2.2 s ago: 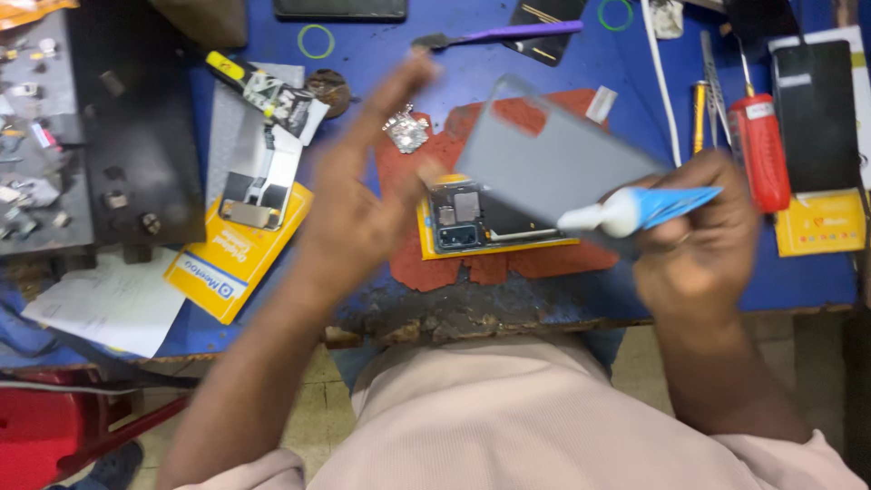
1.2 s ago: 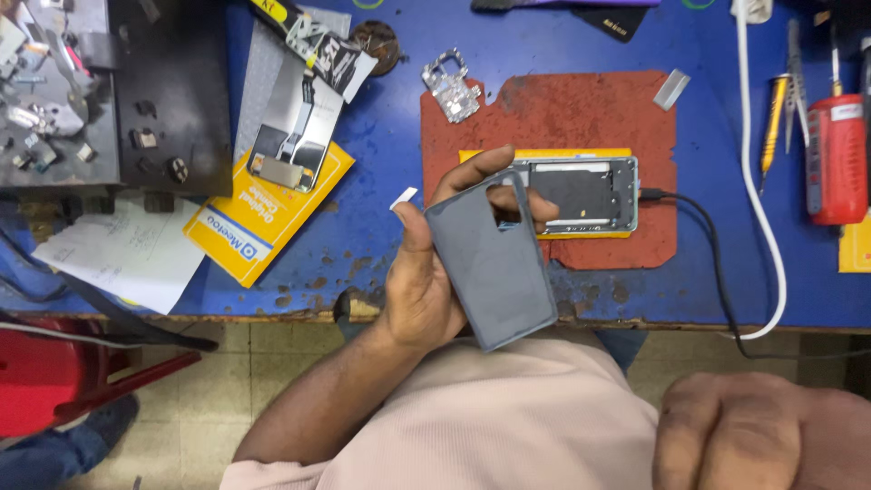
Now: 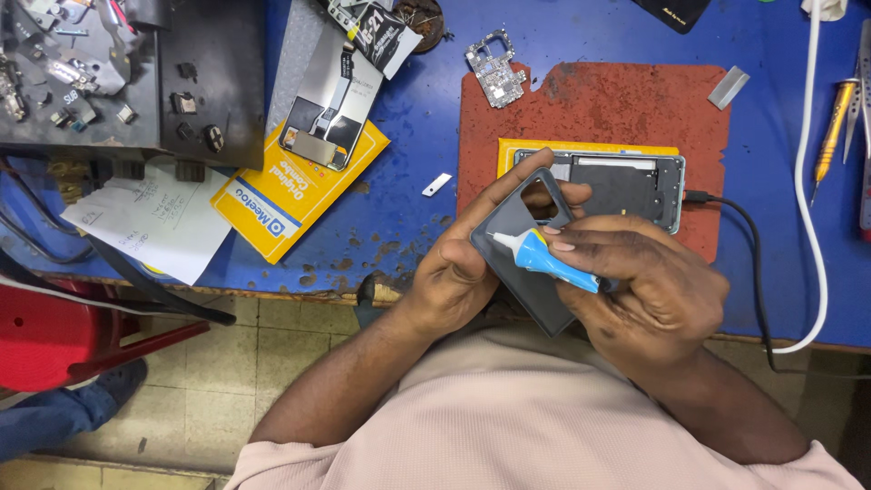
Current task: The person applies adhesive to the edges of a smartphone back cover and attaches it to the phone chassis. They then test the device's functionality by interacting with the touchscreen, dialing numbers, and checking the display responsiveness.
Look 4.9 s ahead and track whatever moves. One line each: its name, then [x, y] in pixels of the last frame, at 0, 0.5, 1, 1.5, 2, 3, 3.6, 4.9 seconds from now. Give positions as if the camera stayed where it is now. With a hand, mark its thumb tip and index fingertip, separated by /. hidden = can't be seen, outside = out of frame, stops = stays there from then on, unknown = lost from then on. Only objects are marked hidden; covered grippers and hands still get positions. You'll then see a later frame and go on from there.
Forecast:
phone back cover (mint outside, grey inside): [536, 250] [538, 252] [540, 250] [544, 250] [545, 247] [546, 243] [539, 239] [527, 227]
blue glue tube: [550, 261] [536, 269] [552, 253] [564, 240] [573, 228] [587, 220] [589, 229] [608, 244]
left hand: [444, 255]/[544, 158] [447, 263]/[542, 159] [456, 264]/[546, 160] [453, 265]/[541, 161] [458, 266]/[537, 165] [457, 269]/[525, 160] [449, 265]/[510, 153] [441, 252]/[486, 139]
right hand: [545, 265]/[564, 244] [538, 275]/[561, 255] [549, 257]/[568, 238] [563, 239]/[587, 225] [569, 229]/[599, 219] [583, 219]/[614, 213] [588, 231]/[612, 227] [607, 246]/[629, 240]

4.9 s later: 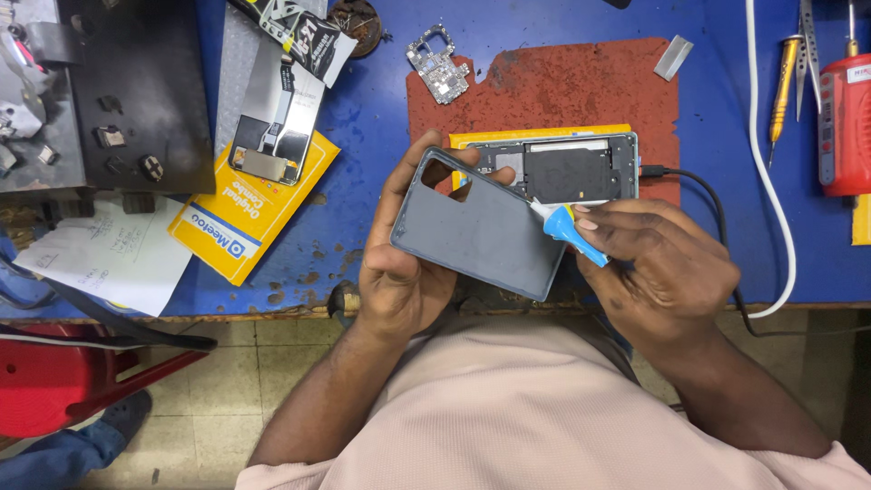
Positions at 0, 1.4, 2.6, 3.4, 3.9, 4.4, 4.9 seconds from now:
phone back cover (mint outside, grey inside): [479, 227] [465, 209] stops
blue glue tube: [572, 234] [601, 237] [591, 258] [578, 285] [572, 297] [562, 301] [551, 304]
left hand: [383, 265]/[435, 136] [351, 256]/[402, 125] [348, 255]/[392, 126] [346, 257]/[390, 123] [347, 256]/[391, 123] [343, 251]/[398, 128] [343, 253]/[403, 124]
right hand: [572, 236]/[591, 230] [604, 237]/[624, 240] [592, 263]/[616, 261] [576, 294]/[603, 287] [566, 300]/[595, 298] [561, 303]/[586, 295] [556, 309]/[580, 301]

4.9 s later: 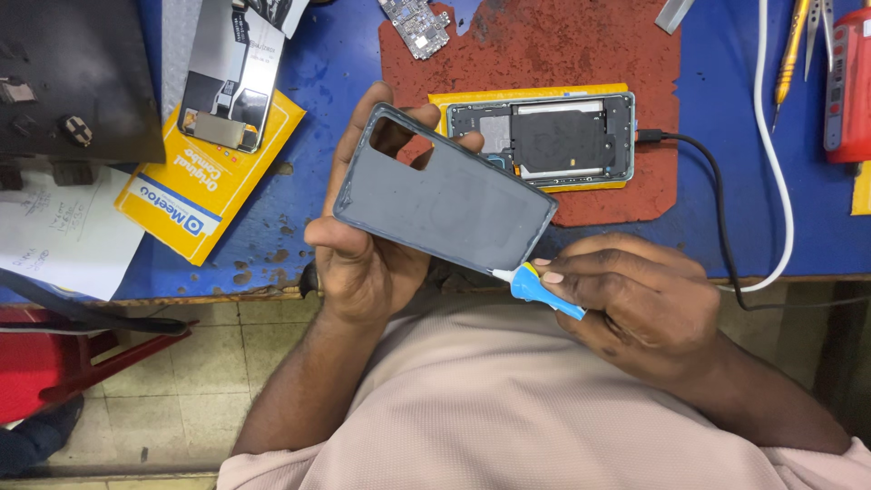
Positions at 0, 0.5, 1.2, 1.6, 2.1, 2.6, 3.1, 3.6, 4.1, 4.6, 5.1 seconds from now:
phone back cover (mint outside, grey inside): [442, 191] [442, 202] [442, 220] [440, 231] [447, 241] [452, 250] [452, 249] [444, 241] [432, 226] [416, 203] [408, 199]
blue glue tube: [542, 291] [519, 296] [489, 299] [471, 300] [445, 300] [423, 291] [419, 287] [440, 304] [478, 308] [532, 309] [713, 31]
left hand: [309, 246]/[379, 97] [305, 245]/[390, 110] [309, 254]/[416, 121] [318, 259]/[432, 123] [322, 268]/[458, 136] [333, 278]/[472, 153] [332, 275]/[472, 154] [316, 265]/[455, 135] [295, 249]/[414, 113] [271, 231]/[369, 95] [256, 233]/[335, 92]
right hand: [547, 297]/[572, 288] [524, 296]/[546, 288] [497, 297]/[516, 287] [482, 297]/[498, 283] [462, 299]/[472, 278] [444, 291]/[449, 264] [440, 287]/[444, 259] [457, 299]/[466, 277] [494, 303]/[509, 295] [545, 299]/[568, 288] [717, 32]/outside

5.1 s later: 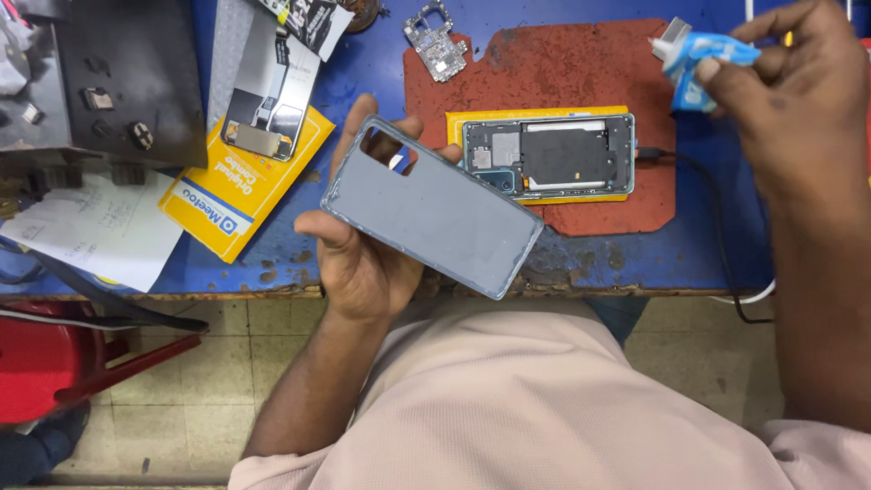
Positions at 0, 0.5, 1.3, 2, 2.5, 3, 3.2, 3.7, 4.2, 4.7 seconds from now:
phone back cover (mint outside, grey inside): [431, 207] [439, 278] [602, 165] [549, 161] stops
blue glue tube: [705, 63] [667, 37] stops
left hand: [297, 231]/[366, 113] [281, 302]/[404, 169] [372, 176]/[390, 115] [475, 208]/[475, 129] [479, 212]/[474, 136] [481, 210]/[478, 137] [482, 208]/[479, 141] stops
right hand: [709, 65]/[744, 33] [554, 271]/[493, 269] [652, 276]/[627, 204] [595, 216]/[564, 167] [594, 218]/[563, 169] [598, 219]/[571, 173] [594, 213]/[568, 179] [579, 212]/[567, 181] [556, 225]/[532, 191] [598, 215]/[575, 186]

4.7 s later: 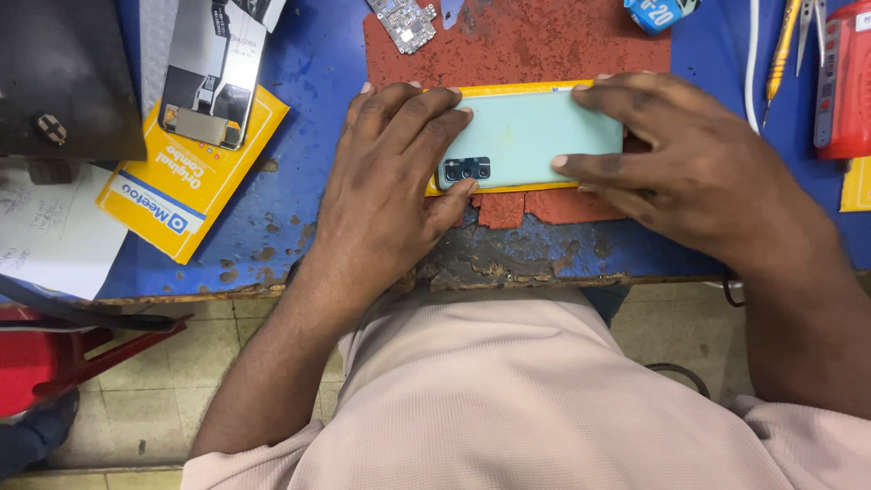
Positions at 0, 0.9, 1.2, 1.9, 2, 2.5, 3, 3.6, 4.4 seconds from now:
smartphone: [529, 142] [521, 146] [519, 137] outside outside outside outside outside outside
black charging cable: hidden hidden hidden [695, 154] [652, 130] [675, 206] [639, 206] [624, 222] [622, 229]
left hand: [466, 191]/[462, 113] [462, 173]/[479, 119] [467, 156]/[481, 114] outside outside outside outside outside outside
right hand: [585, 193]/[559, 163] [588, 173]/[574, 137] [560, 143]/[551, 118] outside outside [574, 42]/outside [568, 61]/outside [549, 50]/outside [608, 36]/outside

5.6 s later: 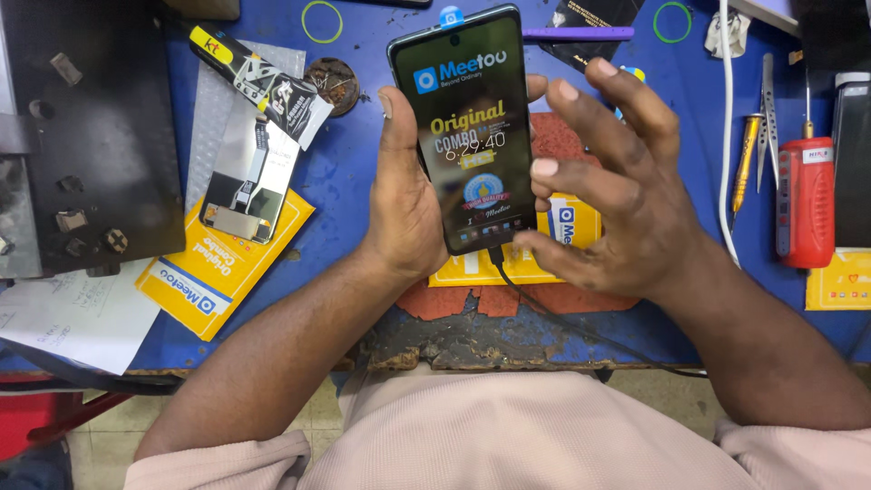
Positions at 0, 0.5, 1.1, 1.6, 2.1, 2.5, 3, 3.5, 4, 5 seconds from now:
blue glue tube: [631, 78] [631, 78] [631, 78] [631, 78] [631, 78] [631, 78] [631, 78] [631, 78] [669, 91] [577, 137]
smartphone: [467, 132] [473, 134] [487, 147] [497, 155] [478, 138] [473, 136] [476, 133] [468, 135] [481, 137] [486, 145]
left hand: [370, 93]/[510, 79] [380, 92]/[524, 95] [395, 104]/[532, 111] [410, 108]/[538, 117] [384, 95]/[533, 100] [380, 96]/[529, 106] [383, 99]/[522, 92] [383, 89]/[526, 95] [391, 88]/[542, 109] [406, 88]/[538, 108]
right hand: [518, 228]/[539, 166] [532, 227]/[519, 203] [541, 214]/[528, 179] [554, 200]/[570, 99] [560, 214]/[520, 198] [560, 217]/[518, 199] [575, 197]/[535, 181] [715, 91]/[685, 65] [648, 97]/[678, 61] [584, 123]/[609, 115]

